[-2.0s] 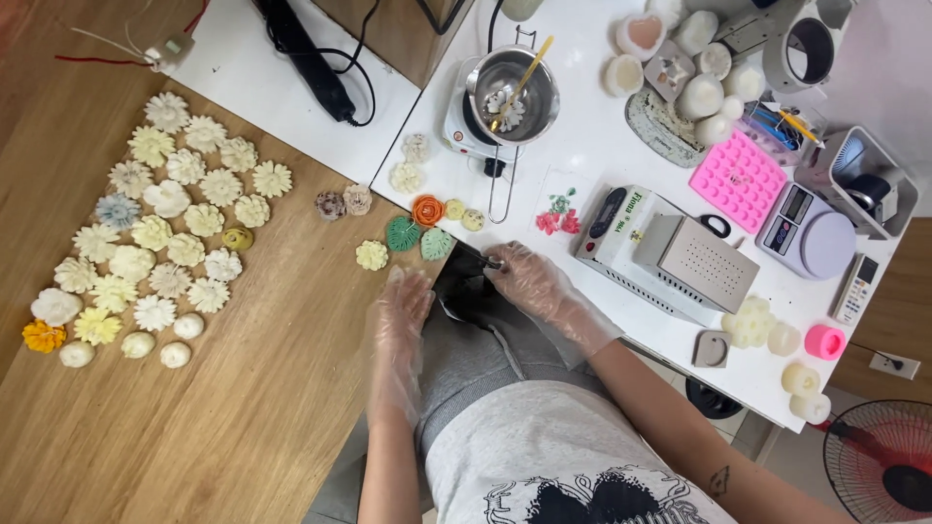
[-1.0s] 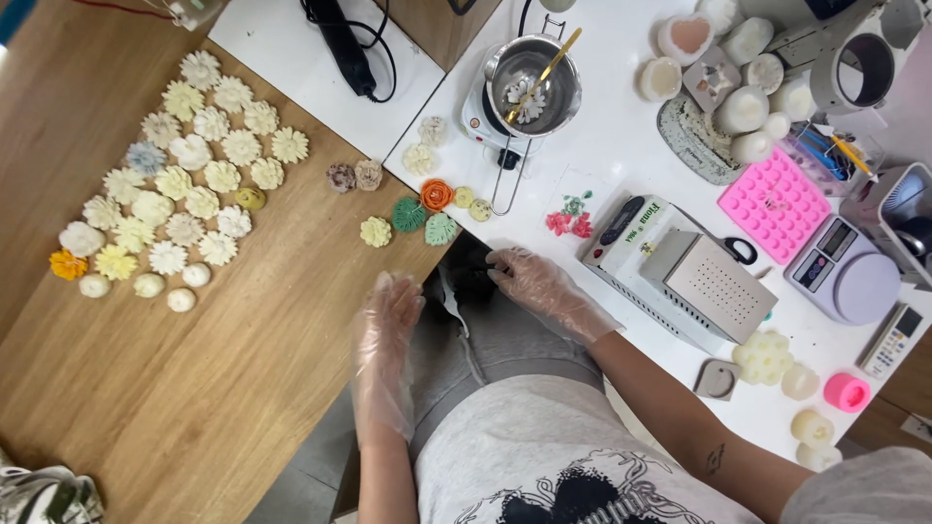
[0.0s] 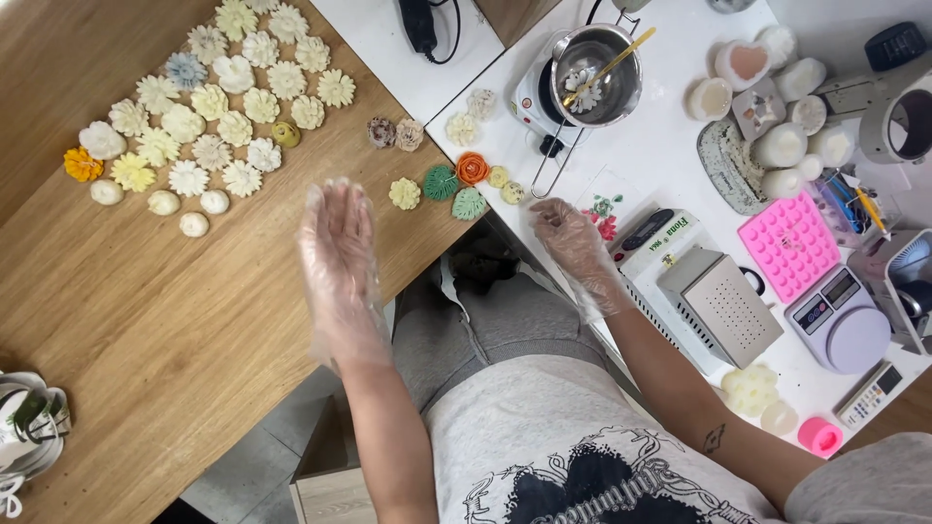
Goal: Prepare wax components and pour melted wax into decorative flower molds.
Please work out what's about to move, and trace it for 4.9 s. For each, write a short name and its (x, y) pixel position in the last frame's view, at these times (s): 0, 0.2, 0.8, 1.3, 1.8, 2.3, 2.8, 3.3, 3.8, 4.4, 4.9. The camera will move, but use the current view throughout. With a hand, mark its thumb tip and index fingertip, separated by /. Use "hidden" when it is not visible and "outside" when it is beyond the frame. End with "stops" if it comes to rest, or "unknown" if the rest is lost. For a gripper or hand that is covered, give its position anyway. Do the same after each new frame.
gold stirring spoon: (609, 65) (609, 65) (609, 65) (589, 81) (574, 94) (566, 105) (590, 92) (565, 92) (574, 85) (584, 81) (589, 85)
left hand: (314, 188)/(333, 179) (305, 143)/(324, 129) (382, 182)/(393, 179) (447, 181)/(446, 182) (447, 188)/(444, 189) (494, 159)/(490, 159) (478, 162)/(477, 162) (482, 172)/(479, 169) (483, 167)/(481, 166) (476, 167)/(475, 167) (477, 171)/(477, 171)
right hand: (532, 226)/(533, 211) (533, 227)/(532, 213) (577, 220)/(588, 200) (634, 33)/(652, 38) (629, 33)/(637, 35) (611, 56)/(615, 64) (642, 61)/(631, 59) (617, 69)/(621, 62) (625, 60)/(624, 56) (636, 58)/(630, 58) (636, 60)/(628, 58)

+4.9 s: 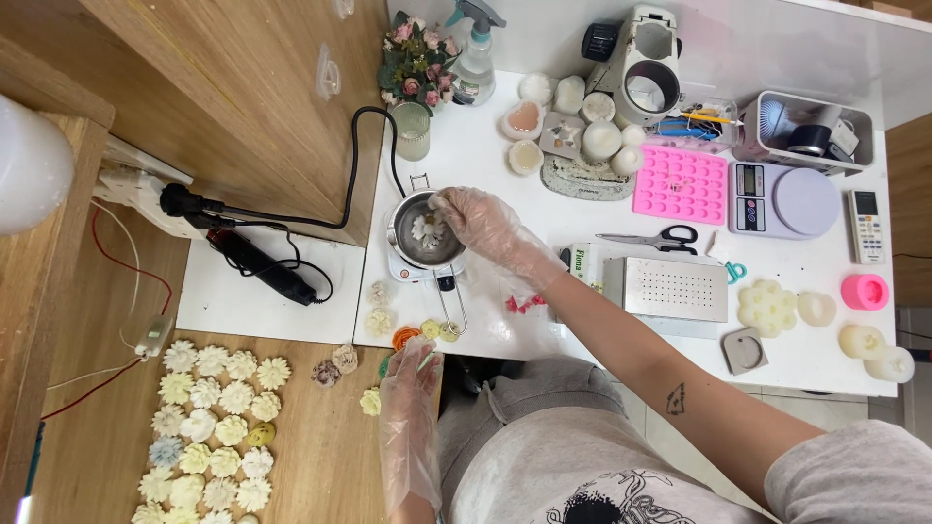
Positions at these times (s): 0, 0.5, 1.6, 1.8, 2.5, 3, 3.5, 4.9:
left hand: (412, 350)/(414, 342) (442, 314)/(454, 308) (436, 317)/(444, 310) (436, 319)/(444, 312) (412, 323)/(417, 316) (410, 327)/(416, 321) (410, 325)/(420, 322) (411, 372)/(412, 361)
right hand: (441, 207)/(436, 206) (441, 210)/(435, 208) (436, 204)/(436, 206) (437, 205)/(436, 207) (428, 212)/(432, 208) (432, 211)/(434, 213) (433, 206)/(436, 211) (420, 212)/(429, 208)

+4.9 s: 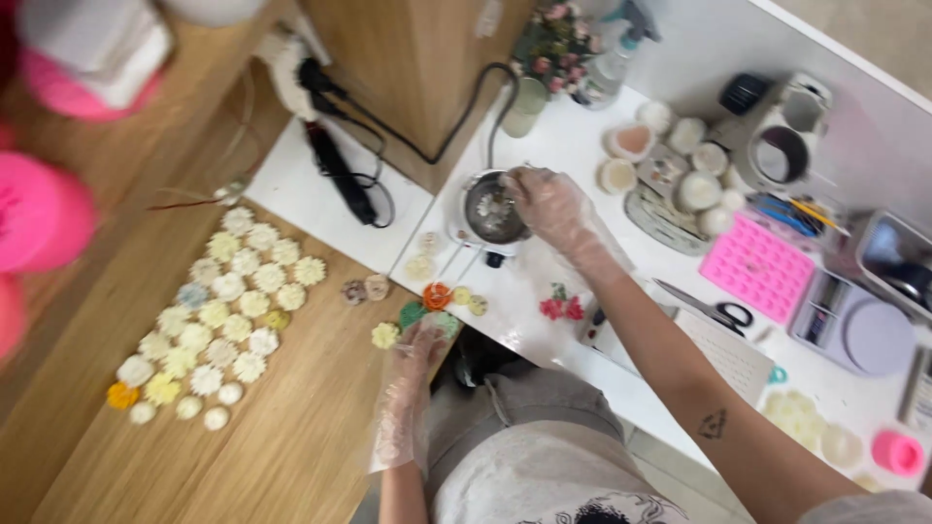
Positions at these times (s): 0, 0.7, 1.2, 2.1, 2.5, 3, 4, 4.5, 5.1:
gold stirring spoon: (507, 194) (504, 187) (500, 199) (508, 196) (504, 197) (517, 188) (572, 210) stops
left hand: (426, 329)/(429, 321) (417, 336)/(426, 332) (415, 333)/(426, 332) (369, 305)/(385, 307) (383, 292)/(392, 290) (371, 315)/(380, 311) (494, 283)/(491, 274) (597, 310)/(593, 310) (619, 323)/(614, 343)
right hand: (503, 184)/(512, 185) (512, 177)/(513, 178) (512, 180)/(511, 185) (533, 179)/(530, 183) (521, 183)/(521, 185) (528, 184)/(527, 186) (653, 286)/(654, 266) (685, 408)/(680, 394) (683, 463)/(677, 448)

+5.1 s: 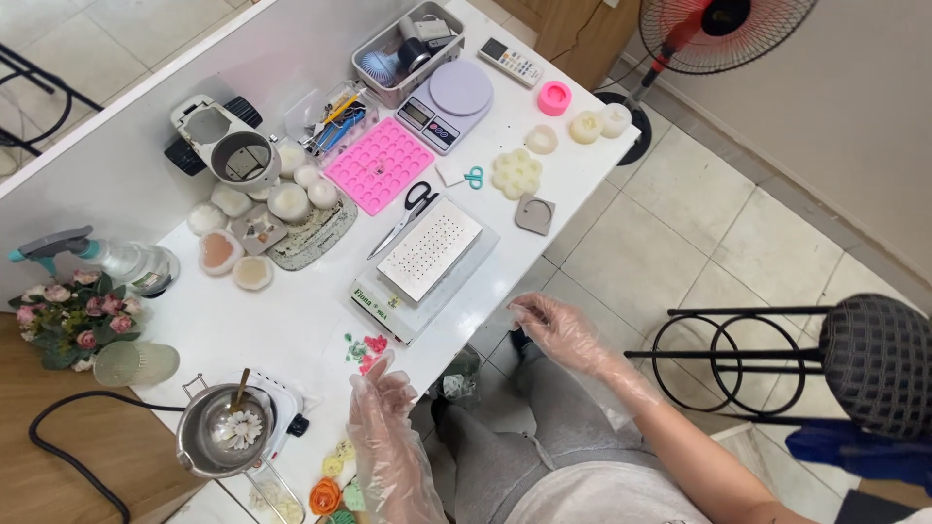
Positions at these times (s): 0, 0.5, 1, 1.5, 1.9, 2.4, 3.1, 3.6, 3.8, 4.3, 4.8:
grey square mold: (534, 215) (535, 228) (554, 232) stops
tiny metal wick tab: (377, 170) (377, 170) (377, 170) (377, 170) (377, 170) (392, 169) (360, 110) hidden hidden hidden hidden
left hand: (355, 379)/(390, 362) (423, 319)/(426, 312) (512, 216)/(505, 218) (384, 202)/(396, 188) (370, 247)/(383, 227) (355, 244)/(373, 227) (356, 241)/(372, 228) (353, 239)/(369, 230) (350, 237)/(367, 230) (363, 239)/(377, 231) (372, 250)/(385, 239)
right hand: (518, 314)/(511, 305) (562, 219)/(554, 218) (597, 172)/(584, 169) (485, 180)/(487, 186) (439, 178)/(448, 189) (402, 175)/(398, 169) (373, 121)/(364, 113) (374, 182)/(382, 175) (371, 180)/(383, 180) (369, 136)/(364, 129) (398, 199)/(396, 195)

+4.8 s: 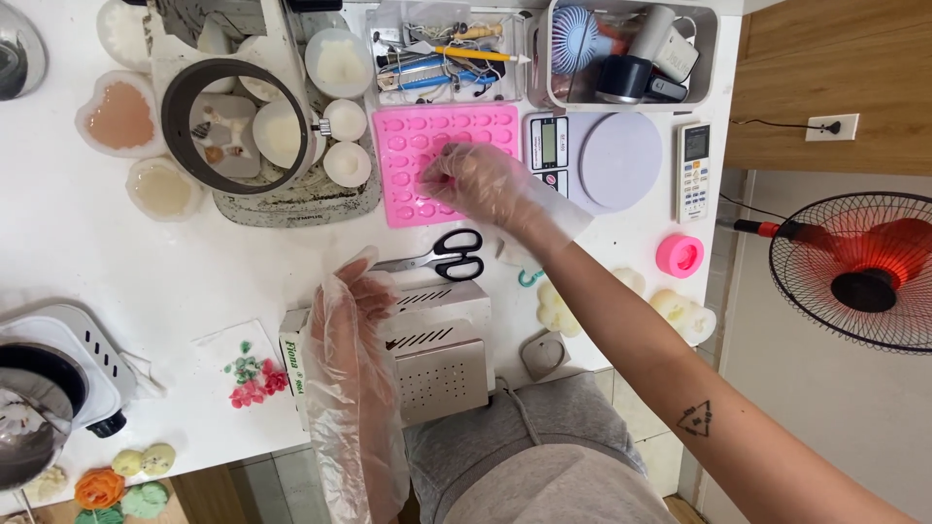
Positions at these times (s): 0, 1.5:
pink rectangular multi-cavity mold: (447, 163) (433, 150)
left hand: (327, 287)/(361, 260) (389, 211)/(384, 185)
right hand: (427, 187)/(429, 177) (501, 247)/(502, 235)

